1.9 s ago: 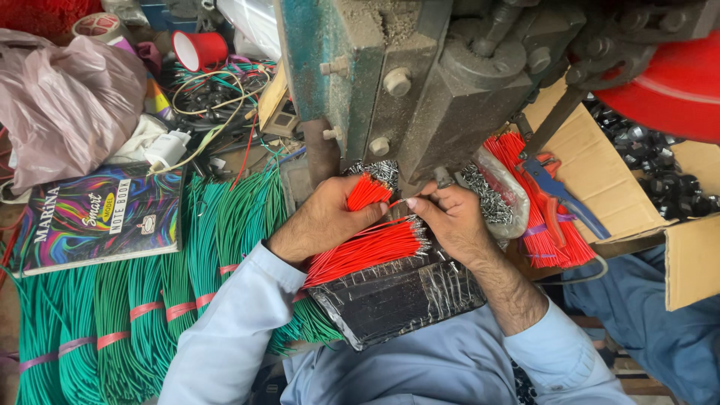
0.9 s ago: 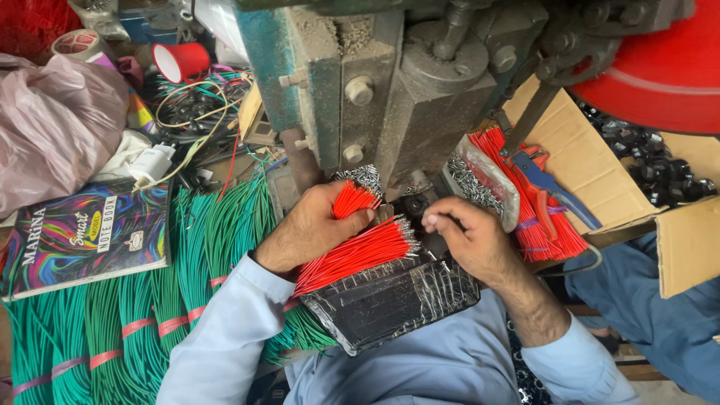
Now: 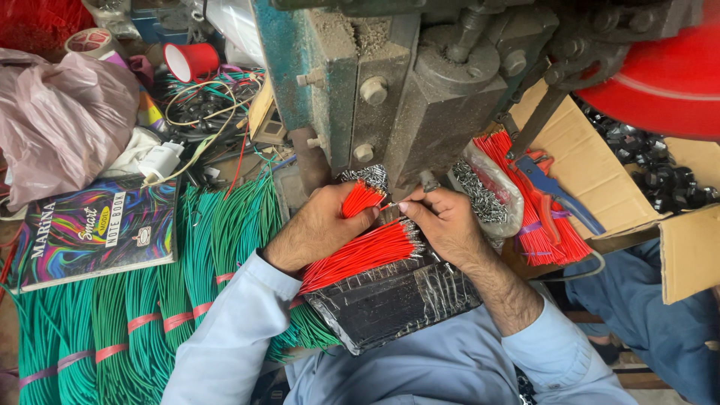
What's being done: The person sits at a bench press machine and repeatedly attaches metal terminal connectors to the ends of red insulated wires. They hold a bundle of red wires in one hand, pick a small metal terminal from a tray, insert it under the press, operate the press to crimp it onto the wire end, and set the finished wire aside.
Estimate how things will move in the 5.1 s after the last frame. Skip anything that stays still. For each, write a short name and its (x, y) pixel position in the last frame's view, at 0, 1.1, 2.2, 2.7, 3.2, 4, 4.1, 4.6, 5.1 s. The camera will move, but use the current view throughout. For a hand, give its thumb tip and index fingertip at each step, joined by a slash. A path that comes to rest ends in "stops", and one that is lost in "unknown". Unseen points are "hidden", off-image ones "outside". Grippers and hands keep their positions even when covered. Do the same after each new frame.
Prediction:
small metal terminal: hidden hidden (428, 223) (404, 204) (398, 205) (405, 206) stops
left hand: (373, 213)/(374, 209) (382, 227)/(377, 209) (374, 218)/(377, 211) (373, 217)/(376, 211) (370, 218)/(375, 210) (381, 223)/(382, 209) stops
right hand: (405, 206)/(402, 204) (445, 227)/(440, 218) (435, 219)/(433, 211) (414, 206)/(412, 201) (407, 208)/(403, 204) (416, 212)/(411, 205) stops

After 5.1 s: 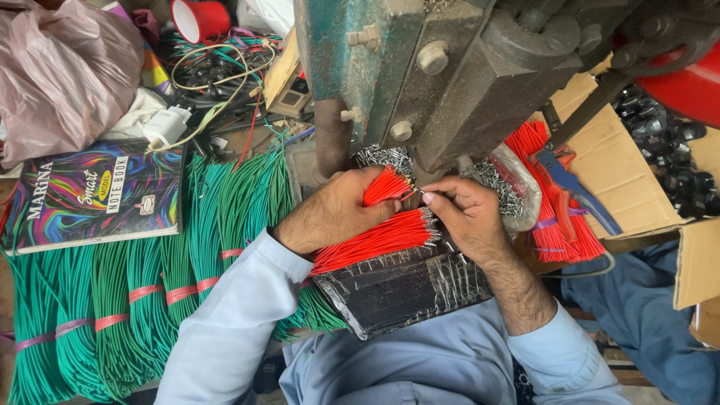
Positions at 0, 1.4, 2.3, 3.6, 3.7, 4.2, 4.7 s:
bundle of red wires: (385, 187) (378, 180) (375, 177) (368, 182) (370, 180) (369, 177) (364, 177)
small metal terminal: (419, 191) (414, 187) (409, 186) (410, 192) (409, 189) (402, 189) hidden
left hand: (396, 207)/(397, 195) (389, 198)/(390, 189) (385, 196)/(386, 187) (389, 201)/(382, 198) (389, 196)/(384, 196) (387, 193)/(382, 191) (380, 193)/(378, 192)
right hand: (429, 198)/(424, 189) (426, 192)/(424, 186) (419, 190)/(417, 185) (426, 195)/(418, 187) (419, 194)/(415, 187) (413, 193)/(410, 185) (409, 195)/(406, 191)

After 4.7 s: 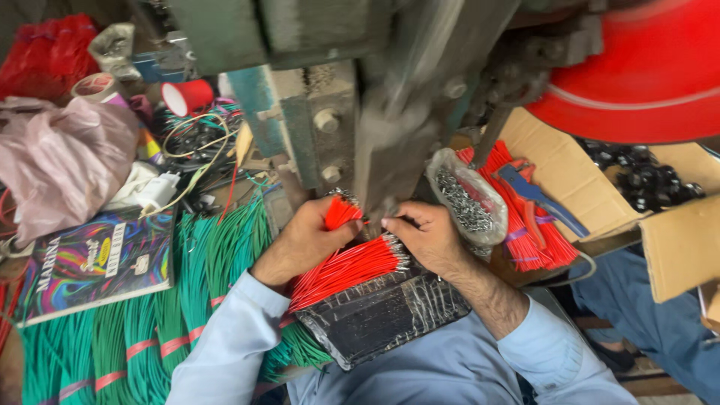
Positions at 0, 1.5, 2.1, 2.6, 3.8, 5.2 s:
bundle of red wires: (341, 213) (349, 237) (342, 223) (340, 220) (342, 212) (346, 217)
left hand: (357, 226)/(356, 225) (370, 256)/(368, 243) (361, 240)/(364, 237) (359, 236)/(362, 232) (361, 229)/(361, 229) (366, 236)/(366, 232)
right hand: (388, 224)/(385, 221) (438, 266)/(423, 260) (442, 248)/(437, 240) (438, 238)/(437, 233) (388, 221)/(383, 217) (436, 228)/(425, 223)

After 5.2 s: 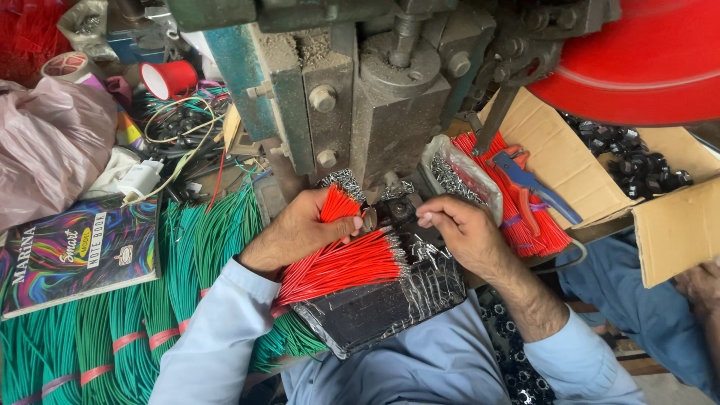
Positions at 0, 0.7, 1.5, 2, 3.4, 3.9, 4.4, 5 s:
right hand: (430, 216)/(419, 211) (384, 209)/(381, 204) (422, 238)/(415, 228) (425, 240)/(425, 235) (389, 207)/(384, 204) stops

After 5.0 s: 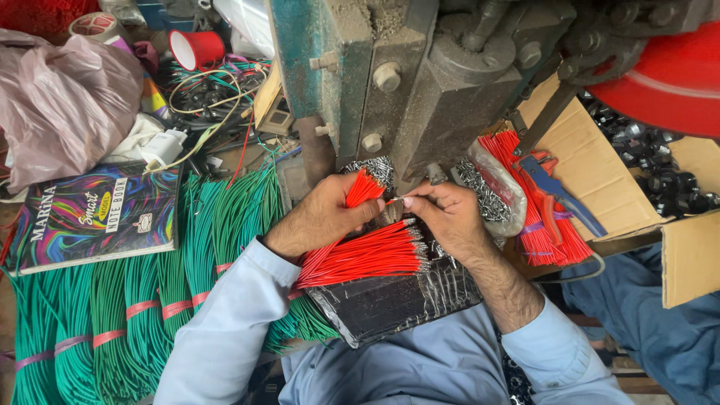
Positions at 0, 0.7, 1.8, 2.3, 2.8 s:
right hand: (410, 202)/(406, 196) (406, 201)/(402, 196) (445, 239)/(448, 233) (447, 234)/(450, 231) (415, 199)/(411, 196)

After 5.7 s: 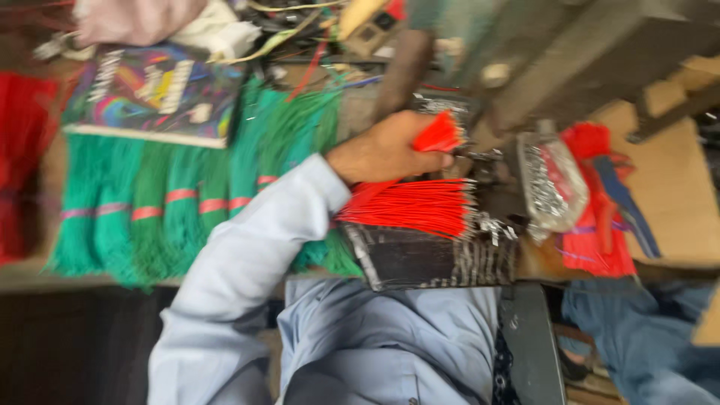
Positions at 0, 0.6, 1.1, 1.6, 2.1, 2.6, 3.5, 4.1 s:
bundle of red wires: (436, 135) (418, 150) (416, 146) (418, 146) (420, 151) (419, 148) (416, 142) (415, 149)
left hand: (448, 164)/(443, 156) (426, 179)/(433, 175) (428, 171)/(430, 169) (428, 170)/(428, 166) (433, 179)/(428, 173) (434, 174)/(432, 170) (431, 170)/(428, 167) (431, 173)/(426, 167)
right hand: (642, 282)/(667, 249) (491, 233)/(489, 223) (492, 186)/(488, 180) (458, 176)/(455, 172) (476, 212)/(475, 202) (483, 184)/(478, 178) (457, 184)/(456, 172) (540, 79)/(548, 68)

